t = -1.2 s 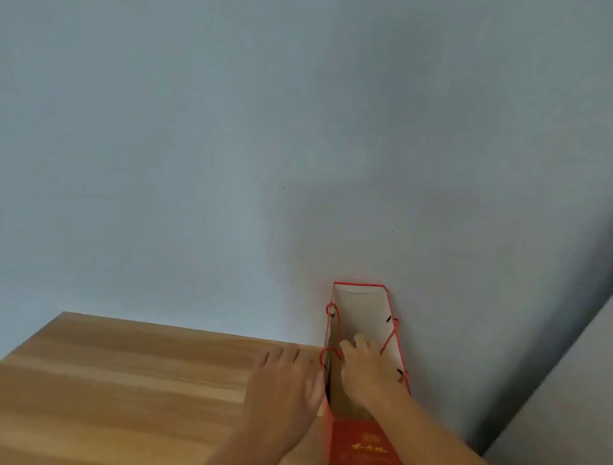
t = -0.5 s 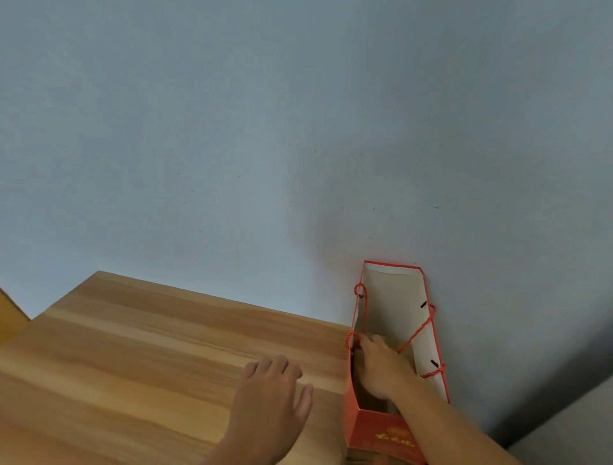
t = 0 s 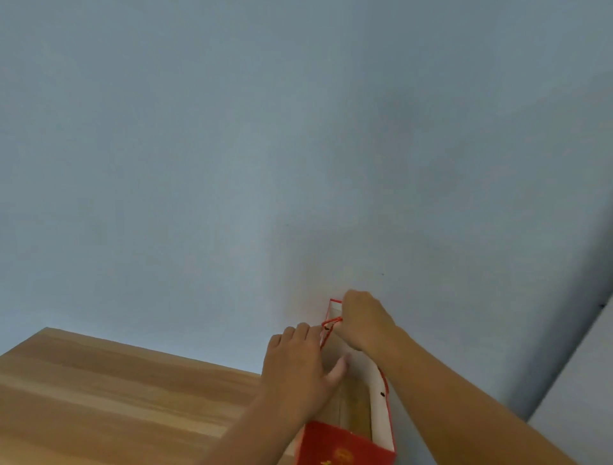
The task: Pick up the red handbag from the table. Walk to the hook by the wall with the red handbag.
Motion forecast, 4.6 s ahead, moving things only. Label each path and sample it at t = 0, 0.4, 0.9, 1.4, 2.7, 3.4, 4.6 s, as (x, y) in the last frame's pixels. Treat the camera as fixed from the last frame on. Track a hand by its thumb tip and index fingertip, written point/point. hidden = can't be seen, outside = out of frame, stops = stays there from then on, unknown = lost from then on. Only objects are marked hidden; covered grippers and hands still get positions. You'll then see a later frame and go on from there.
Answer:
red paper gift bag with rope handles: (349, 412) (316, 418) outside hidden hidden outside outside
left hand: (350, 351)/(326, 324) (296, 342)/(291, 344) (30, 457)/(45, 444) unknown
right hand: (340, 322)/(342, 317) (299, 331)/(306, 335) (116, 417)/(130, 429) unknown

